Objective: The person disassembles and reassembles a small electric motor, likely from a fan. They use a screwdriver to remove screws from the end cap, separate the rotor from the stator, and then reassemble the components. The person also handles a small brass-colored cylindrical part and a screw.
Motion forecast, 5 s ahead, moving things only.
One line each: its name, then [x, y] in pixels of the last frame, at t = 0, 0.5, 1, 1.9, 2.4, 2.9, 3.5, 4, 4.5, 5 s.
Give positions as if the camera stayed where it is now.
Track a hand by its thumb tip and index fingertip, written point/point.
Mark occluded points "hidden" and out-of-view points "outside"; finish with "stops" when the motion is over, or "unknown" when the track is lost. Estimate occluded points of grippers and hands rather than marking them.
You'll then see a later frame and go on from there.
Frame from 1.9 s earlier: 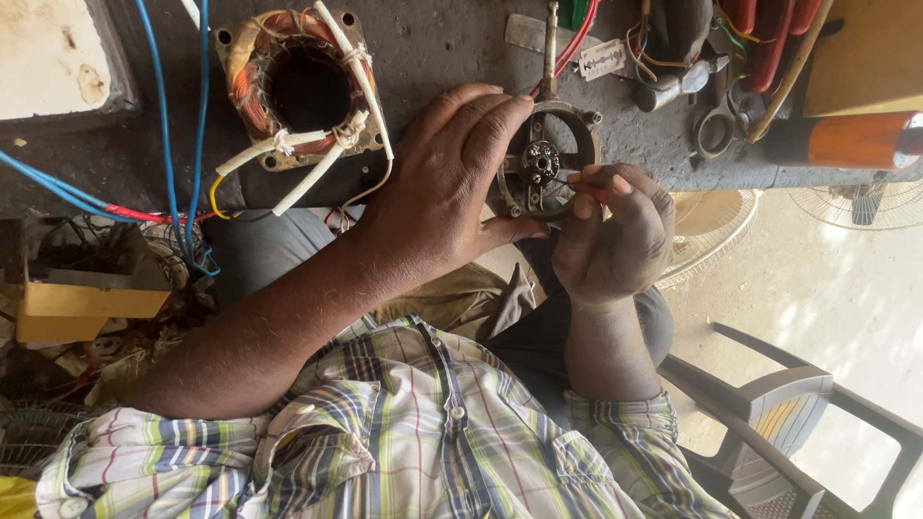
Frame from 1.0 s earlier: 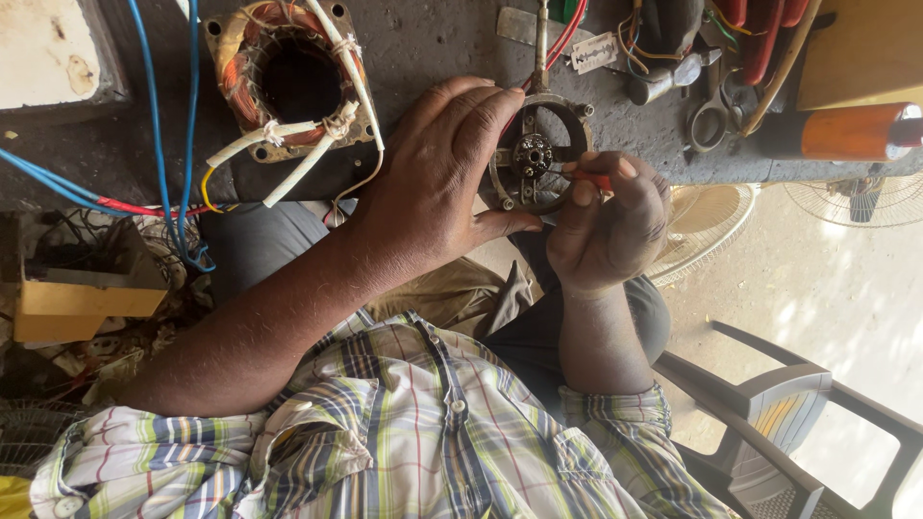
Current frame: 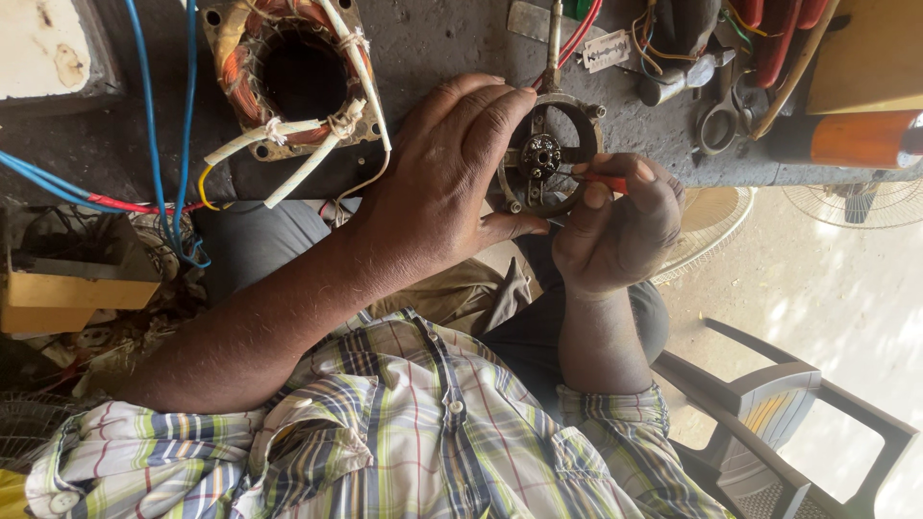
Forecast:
round metal motor end cap with pin: [547, 153] [549, 157] [544, 155] [551, 160] [555, 161] [554, 162] [559, 164] stops
small red-handled screwdriver: [593, 177] [593, 180] [657, 225] [584, 192] [583, 193] [582, 194] [586, 194] [620, 183] [606, 172] [611, 162]
left hand: [536, 243]/[525, 91] [539, 243]/[529, 91] [542, 236]/[522, 93] [539, 240]/[529, 96] [539, 249]/[538, 100] [540, 249]/[541, 102] [540, 250]/[540, 102] [541, 244]/[539, 100] [542, 240]/[539, 102] [553, 228]/[557, 98]
right hand: [598, 185]/[636, 168] [598, 189]/[636, 171] [668, 237]/[728, 219] [590, 201]/[626, 190] [586, 201]/[618, 190] [585, 200]/[619, 189] [589, 206]/[623, 194] [627, 194]/[667, 187] [610, 181]/[648, 171] [596, 176]/[642, 157]

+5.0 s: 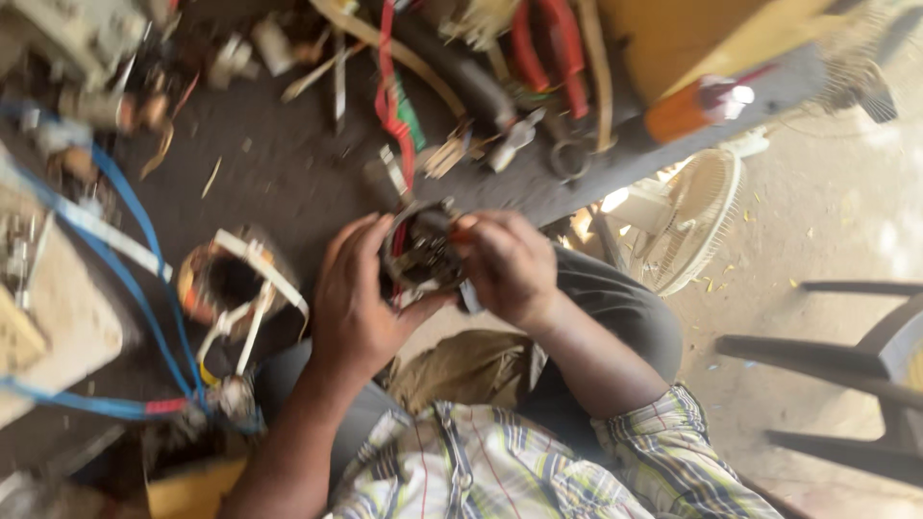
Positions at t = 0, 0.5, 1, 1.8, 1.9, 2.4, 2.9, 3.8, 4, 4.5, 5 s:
round metal motor end cap with pin: [425, 255] [444, 251] [511, 315] [542, 356] [539, 354] [535, 359] [526, 354] stops
left hand: [453, 298]/[384, 216] [459, 301]/[407, 216] [507, 368]/[482, 267] [526, 400]/[518, 301] [518, 395]/[513, 298] [522, 404]/[512, 303] [514, 401]/[498, 303] [517, 409]/[502, 302] stops
right hand: [463, 242]/[472, 220] [467, 256]/[473, 227] [534, 309]/[551, 275] [555, 353]/[576, 318] [555, 352]/[577, 317] [554, 352]/[574, 320] [545, 351]/[562, 319] stops

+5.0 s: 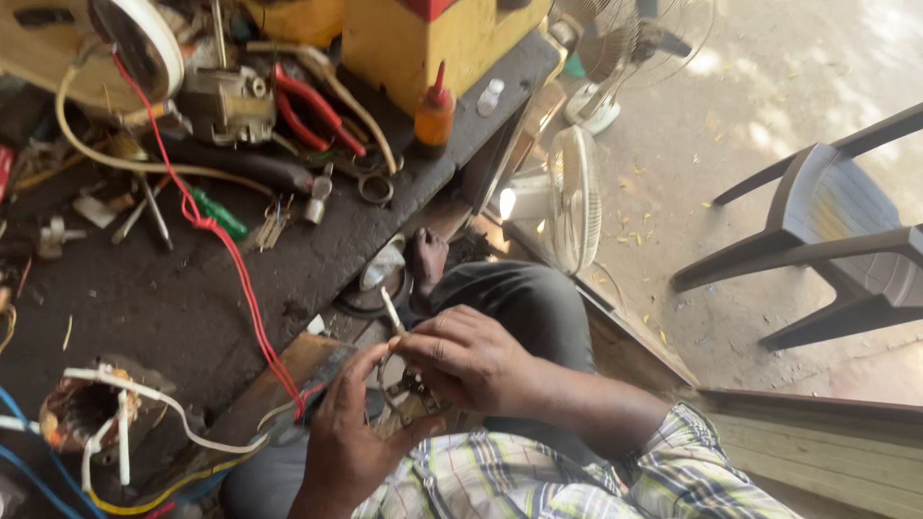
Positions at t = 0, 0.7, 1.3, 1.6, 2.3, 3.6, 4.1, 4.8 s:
round metal motor end cap with pin: [410, 383] [413, 389] [411, 392] [409, 392] [407, 394] [408, 386] [408, 388] [486, 377]
left hand: [437, 424]/[380, 349] [433, 434]/[377, 360] [435, 437]/[375, 357] [435, 436]/[375, 358] [432, 435]/[372, 359] [422, 435]/[368, 355] [422, 437]/[370, 355] [487, 431]/[443, 334]
right hand: [417, 372]/[398, 342] [419, 369]/[399, 341] [415, 373]/[392, 343] [413, 374]/[390, 344] [410, 377]/[387, 348] [412, 362]/[395, 340] [412, 360]/[396, 329] [489, 355]/[496, 317]

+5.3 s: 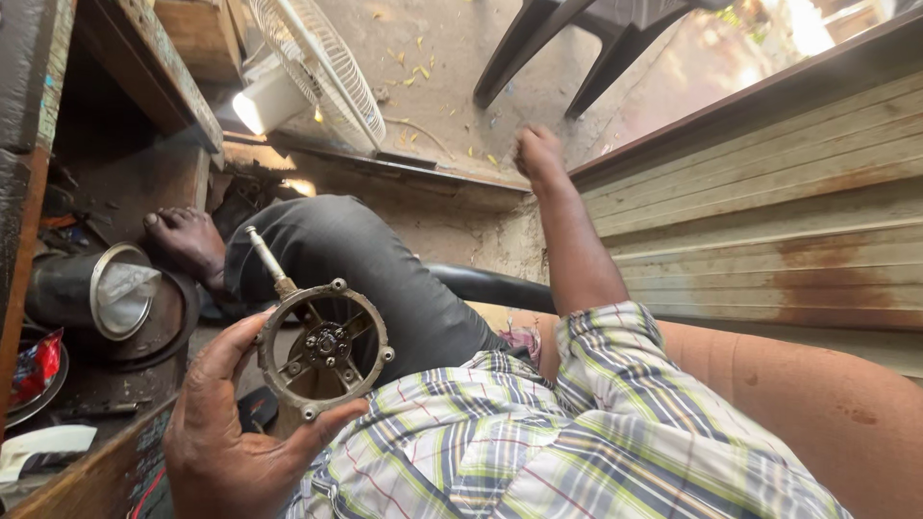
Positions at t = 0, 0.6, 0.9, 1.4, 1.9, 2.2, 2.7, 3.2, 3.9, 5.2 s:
round metal motor end cap with pin: [325, 346] [298, 358] [290, 358] [288, 363] [288, 372] [294, 385] [304, 358] [284, 381] [134, 493] outside
left hand: [361, 408]/[258, 320] [339, 419]/[216, 331] [331, 425]/[213, 337] [329, 427]/[209, 342] [335, 430]/[191, 348] [330, 451]/[251, 350] [342, 419]/[225, 333] [329, 441]/[206, 360] [233, 511]/outside outside
right hand: [517, 129]/[517, 122] [517, 174]/[519, 171] [512, 179]/[515, 172] [511, 176]/[513, 170] [512, 157]/[510, 163] [513, 166]/[516, 163] [511, 162]/[512, 163] [496, 158]/[496, 165] [139, 234]/[105, 196] [204, 395]/[172, 386]

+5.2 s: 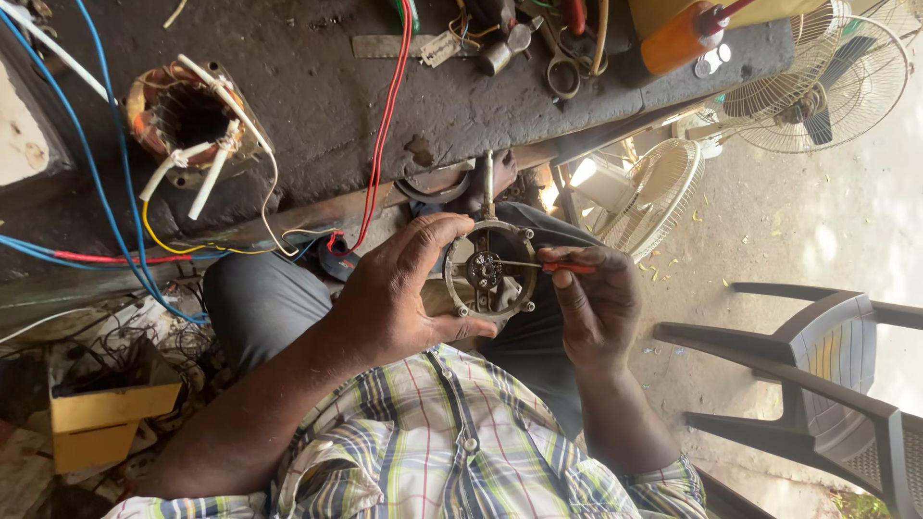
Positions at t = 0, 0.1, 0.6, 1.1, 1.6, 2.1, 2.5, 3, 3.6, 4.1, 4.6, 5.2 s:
round metal motor end cap with pin: [490, 270] [488, 268] [457, 281] [439, 289] [443, 237] [536, 210] [560, 207] [591, 206] [577, 206] [567, 217] [545, 226] [509, 238]
small red-handled screwdriver: [555, 265] [554, 265] [558, 260] [480, 9] outside stops
motor stator with copper windings: [187, 118] [187, 118] [187, 118] [187, 118] [187, 118] [187, 118] [187, 118] [187, 118] [187, 118] [187, 118] [189, 105] [209, 131]
left hand: [490, 340]/[467, 218] [489, 338]/[464, 218] [462, 344]/[430, 233] [447, 355]/[399, 240] [446, 312]/[383, 192] [554, 286]/[467, 177] [526, 309]/[466, 188] [283, 197]/[173, 40] [329, 190]/[138, 47] [354, 151]/[122, 64] [304, 131]/[93, 67] [296, 152]/[121, 90]
right hand: [562, 276]/[578, 258] [560, 276]/[575, 257] [590, 256]/[607, 241] [515, 58]/[511, 28] [500, 224]/[500, 168] [523, 234]/[607, 172] [525, 259]/[616, 163] [591, 261]/[633, 164] [576, 258]/[608, 171] [566, 268]/[597, 177] [550, 279]/[578, 183] [532, 286]/[524, 190]

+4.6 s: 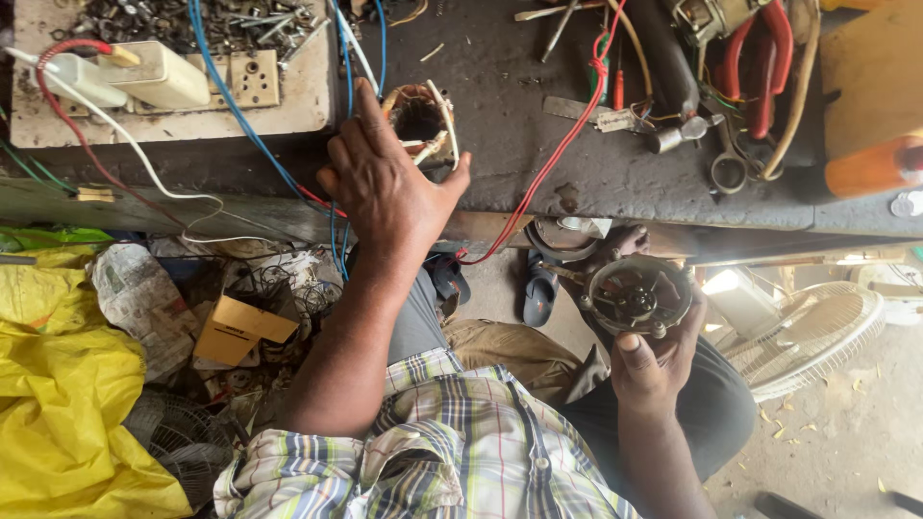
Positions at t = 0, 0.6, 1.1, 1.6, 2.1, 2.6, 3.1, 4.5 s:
round metal motor end cap with pin: [639, 297] [603, 296] [549, 282] [534, 268] [530, 266] [536, 266] [535, 264] [538, 283]
motor stator with copper windings: [417, 123] [431, 142] [525, 231] [527, 243] [529, 251] [538, 252] [537, 252] [539, 270]
left hand: [461, 162]/[353, 83] [452, 176]/[367, 101] [500, 285]/[451, 177] [481, 286]/[458, 200] [482, 292]/[468, 220] [482, 296]/[467, 223] [483, 290]/[469, 220] [480, 312]/[480, 228]
right hand: [633, 343]/[679, 270] [615, 343]/[627, 261] [567, 316]/[557, 234] [536, 302]/[539, 236] [526, 297]/[539, 235] [532, 297]/[537, 235] [532, 295]/[539, 234] [531, 314]/[540, 250]

